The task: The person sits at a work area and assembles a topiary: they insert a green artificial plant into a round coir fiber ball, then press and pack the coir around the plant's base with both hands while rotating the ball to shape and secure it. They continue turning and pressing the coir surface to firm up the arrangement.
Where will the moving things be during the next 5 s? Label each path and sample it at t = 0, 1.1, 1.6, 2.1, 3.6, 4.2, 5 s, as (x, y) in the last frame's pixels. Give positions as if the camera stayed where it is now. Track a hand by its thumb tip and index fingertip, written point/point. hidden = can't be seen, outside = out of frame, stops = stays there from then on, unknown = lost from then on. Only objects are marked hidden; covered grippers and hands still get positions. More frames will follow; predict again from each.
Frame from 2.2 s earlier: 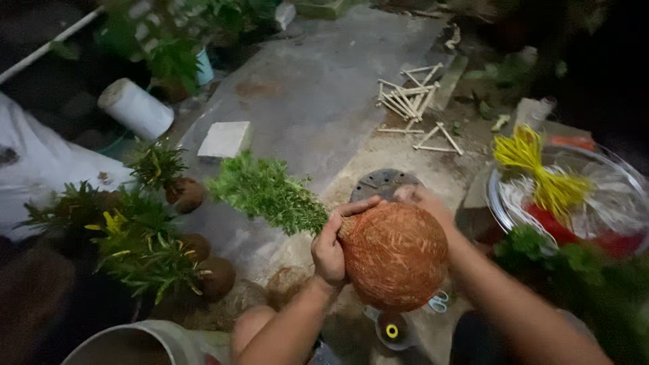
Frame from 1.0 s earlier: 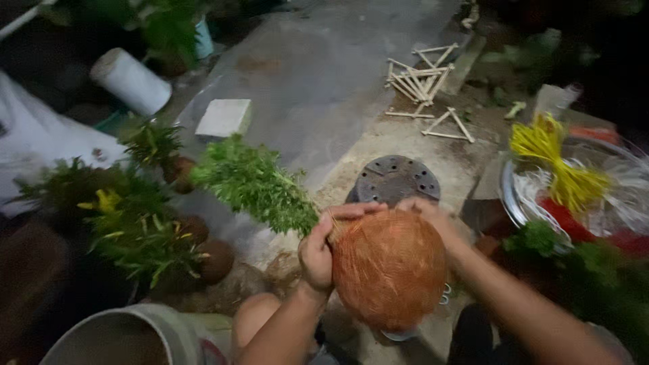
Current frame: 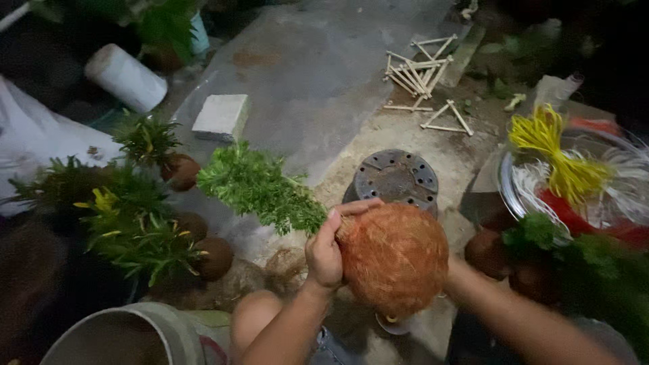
coir fiber ball with leafy green plant: (393, 259) (364, 226) (391, 260) (375, 231) (366, 223) (349, 204) (398, 257)
left hand: (332, 212)/(365, 208) (295, 201)/(325, 191) (333, 212)/(366, 210) (316, 199)/(344, 192) (304, 200)/(329, 194) (302, 197)/(325, 183) (351, 208)/(377, 220)
right hand: (400, 214)/(380, 214) (370, 305)/(369, 299) (391, 202)/(385, 197) (401, 304)/(398, 302) (407, 315)/(397, 309) (364, 302)/(365, 298) (419, 194)/(411, 197)

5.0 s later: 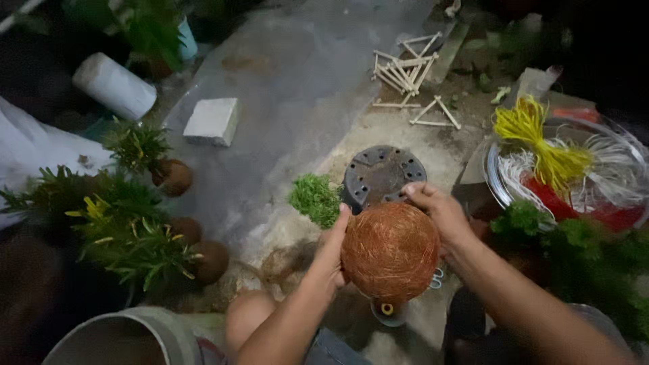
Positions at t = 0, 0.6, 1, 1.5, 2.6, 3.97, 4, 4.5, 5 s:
coir fiber ball with leafy green plant: (390, 251) (401, 283) (359, 224) (388, 257) (359, 234) (361, 233) (360, 233) (392, 267) (364, 250)
left hand: (343, 205)/(369, 216) (366, 218)/(393, 230) (310, 180)/(340, 185) (346, 198)/(371, 207) (323, 178)/(343, 190) (330, 184)/(353, 193) (328, 183)/(351, 191) (369, 207)/(386, 222) (341, 198)/(358, 211)
right hand: (409, 189)/(401, 192) (412, 197)/(407, 192) (369, 288)/(374, 290) (384, 211)/(378, 208) (398, 314)/(379, 305) (377, 311)/(372, 303) (378, 324)/(372, 318) (388, 203)/(383, 201) (403, 319)/(381, 297)

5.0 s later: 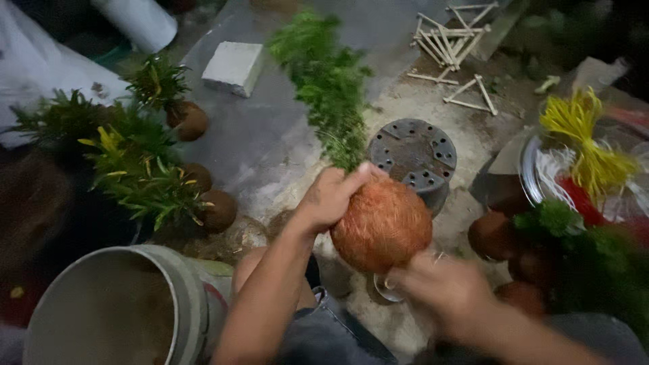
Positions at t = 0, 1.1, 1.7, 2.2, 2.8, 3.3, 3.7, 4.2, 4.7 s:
coir fiber ball with leafy green plant: (381, 225) (401, 243) (392, 242) (378, 212) (392, 220) (403, 245) (373, 205) (399, 243) (406, 250)
left hand: (367, 169)/(381, 185) (385, 171)/(405, 189) (378, 170)/(393, 186) (348, 153)/(363, 165) (359, 160)/(376, 175) (384, 177)/(399, 195) (327, 141)/(350, 151) (358, 174)/(380, 185) (381, 199)/(400, 206)
right hand: (410, 298)/(392, 274) (405, 184)/(401, 183) (430, 190)/(424, 185) (398, 298)/(390, 286) (385, 262)/(379, 244) (441, 207)/(432, 198) (370, 296)/(372, 293) (404, 181)/(398, 182) (421, 187)/(413, 191)

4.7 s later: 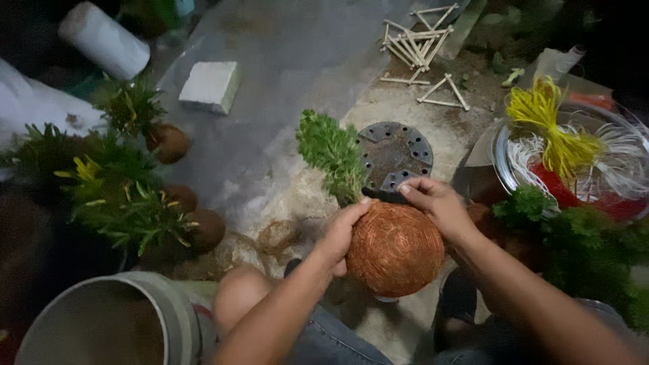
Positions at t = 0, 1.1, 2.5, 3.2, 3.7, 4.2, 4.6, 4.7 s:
coir fiber ball with leafy green plant: (393, 248) (386, 233) (387, 237) (387, 235) (369, 212) (382, 224) (376, 216) (379, 223)
left hand: (364, 201)/(383, 206) (356, 184)/(379, 190) (370, 188)/(363, 204) (370, 187)/(370, 199) (346, 165)/(348, 183) (359, 176)/(357, 193) (353, 171)/(352, 190) (360, 176)/(360, 193)
right hand: (401, 186)/(394, 190) (384, 204)/(378, 200) (393, 182)/(390, 180) (408, 182)/(404, 176) (391, 291)/(383, 279) (384, 227)/(384, 202) (410, 269)/(386, 249) (412, 222)/(394, 207)

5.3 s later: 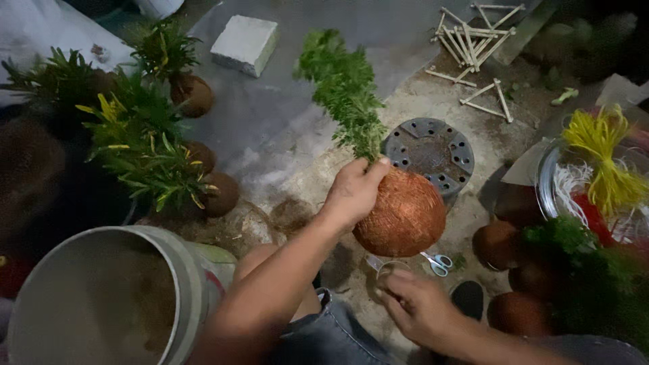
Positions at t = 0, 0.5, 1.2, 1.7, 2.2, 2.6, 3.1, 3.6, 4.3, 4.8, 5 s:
coir fiber ball with leafy green plant: (399, 212) (420, 235) (405, 222) (411, 234) (401, 202) (406, 222) (398, 192) (411, 218) (412, 227) (404, 212) (413, 230)
left hand: (386, 161)/(374, 179) (411, 185)/(407, 195) (400, 171)/(384, 184) (413, 180)/(401, 191) (358, 145)/(383, 154) (376, 162)/(399, 168) (347, 142)/(374, 144) (372, 162)/(395, 164) (378, 168)/(400, 172) (367, 157)/(390, 164) (382, 167)/(404, 172)
right hand: (388, 299)/(382, 288) (428, 197)/(424, 194) (432, 278)/(413, 254) (448, 231)/(436, 215) (381, 265)/(375, 254) (460, 191)/(452, 188) (384, 277)/(381, 275) (417, 176)/(405, 168) (432, 169)/(425, 167) (444, 279)/(421, 253) (435, 175)/(429, 175)

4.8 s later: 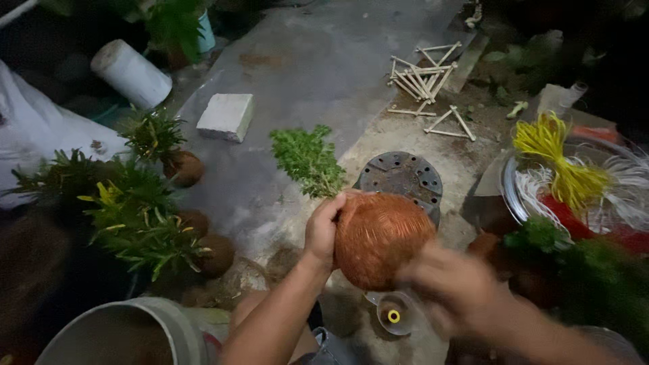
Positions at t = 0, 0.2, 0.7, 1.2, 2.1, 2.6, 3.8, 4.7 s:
coir fiber ball with leafy green plant: (384, 240) (396, 256) (379, 229) (387, 234) (372, 223) (388, 250) (389, 231) (381, 230)
left hand: (341, 195)/(363, 198) (356, 202)/(377, 203) (332, 188)/(354, 189) (345, 189)/(367, 190) (330, 186)/(351, 187) (350, 201)/(370, 202) (339, 190)/(357, 194) (332, 189)/(353, 188)
right hand: (429, 298)/(401, 276) (406, 200)/(401, 202) (397, 315)/(397, 309) (379, 261)/(374, 242) (371, 301)/(374, 296) (389, 202)/(385, 205) (376, 298)/(373, 286) (382, 288)/(373, 275)

